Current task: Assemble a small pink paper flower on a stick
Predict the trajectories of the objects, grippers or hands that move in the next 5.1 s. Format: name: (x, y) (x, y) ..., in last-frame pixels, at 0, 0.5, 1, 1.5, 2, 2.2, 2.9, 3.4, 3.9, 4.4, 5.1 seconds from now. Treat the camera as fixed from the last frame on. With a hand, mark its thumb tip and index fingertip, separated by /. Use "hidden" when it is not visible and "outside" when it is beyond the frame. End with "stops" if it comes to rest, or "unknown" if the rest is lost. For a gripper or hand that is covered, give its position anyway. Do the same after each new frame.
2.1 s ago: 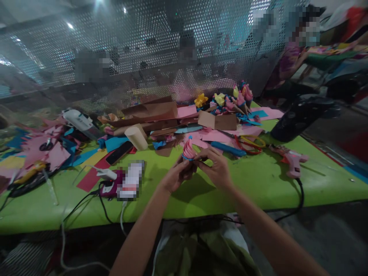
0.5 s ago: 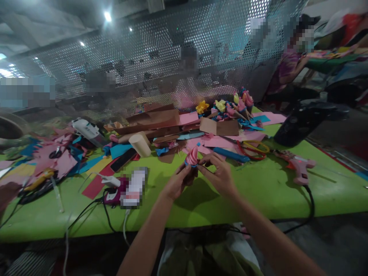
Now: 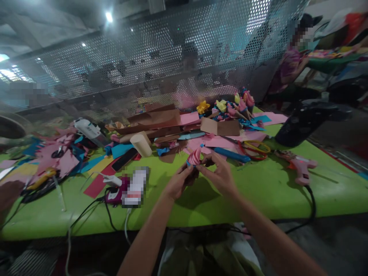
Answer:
left hand: (194, 165)/(196, 165) (194, 166)/(196, 165) (192, 166)/(194, 164) (190, 163)/(192, 164) (191, 163)/(195, 162) (191, 163)/(195, 162) (189, 160)/(196, 166) (192, 164)/(197, 167) (193, 164)/(196, 168) (188, 161)/(198, 162) (188, 161)/(198, 168)

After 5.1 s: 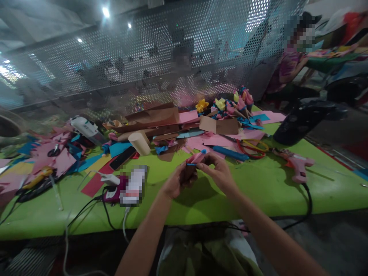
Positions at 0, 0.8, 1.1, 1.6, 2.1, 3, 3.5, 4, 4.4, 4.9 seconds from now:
left hand: (186, 160)/(197, 167) (187, 158)/(194, 164) (187, 158)/(195, 162) (190, 159)/(196, 160) (189, 161)/(195, 161) (193, 166)/(194, 160) (196, 168)/(192, 157) (197, 169)/(192, 157) (196, 166)/(196, 161) (198, 168)/(195, 158)

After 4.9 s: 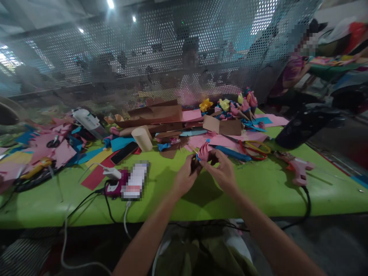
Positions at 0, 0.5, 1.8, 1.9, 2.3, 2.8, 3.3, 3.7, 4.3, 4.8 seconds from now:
right hand: (200, 160)/(206, 159) (203, 160)/(204, 161) (203, 159)/(207, 163) (203, 158)/(208, 163) (204, 158)/(209, 163) (204, 158)/(210, 164) (207, 156)/(213, 164) (205, 156)/(210, 161) (206, 157)/(208, 159) (205, 156)/(209, 162)

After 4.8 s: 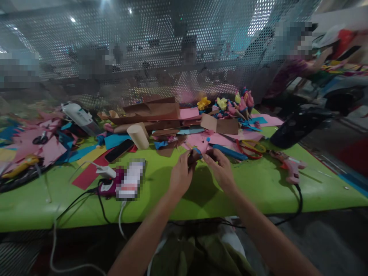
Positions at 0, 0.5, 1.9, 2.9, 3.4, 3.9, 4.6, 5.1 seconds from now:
pink paper flower with blue trim and brown stem: (201, 150) (203, 151) (202, 153) (202, 163) (202, 157) (201, 155) (203, 156) (197, 154)
left hand: (192, 164)/(191, 151) (192, 165)/(193, 152) (188, 168)/(190, 153) (191, 178)/(194, 163) (195, 172)/(195, 164) (196, 170)/(194, 162) (196, 170)/(194, 163) (195, 166)/(192, 160)
right hand: (203, 155)/(207, 161) (202, 155)/(208, 161) (201, 156)/(204, 162) (204, 164)/(207, 169) (204, 160)/(208, 167) (205, 158)/(208, 165) (205, 158)/(209, 166) (199, 118)/(194, 113)

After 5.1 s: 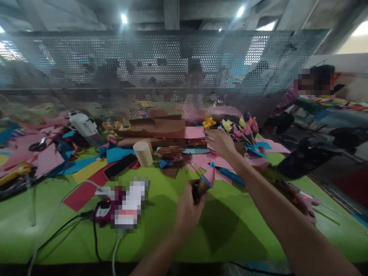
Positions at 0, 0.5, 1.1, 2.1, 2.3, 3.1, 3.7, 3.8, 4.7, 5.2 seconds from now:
pink paper flower with blue trim and brown stem: (207, 179) (212, 183) (196, 171) (203, 174) (204, 174) stops
pink paper sheet: (194, 133) (184, 133) (199, 133) stops
left hand: (204, 193)/(200, 184) (207, 197)/(204, 186) (199, 185)/(196, 178) (200, 189)/(197, 181) (200, 190)/(197, 181) (199, 187)/(196, 176) (199, 189)/(197, 176) unknown
right hand: (207, 139)/(203, 133) (202, 133)/(203, 133) (219, 154)/(218, 162) (208, 180)/(212, 182) (207, 179)/(213, 182) (207, 179)/(207, 176) (206, 179)/(207, 176) (206, 179)/(207, 176) (203, 180)/(204, 178) (203, 181)/(203, 178)

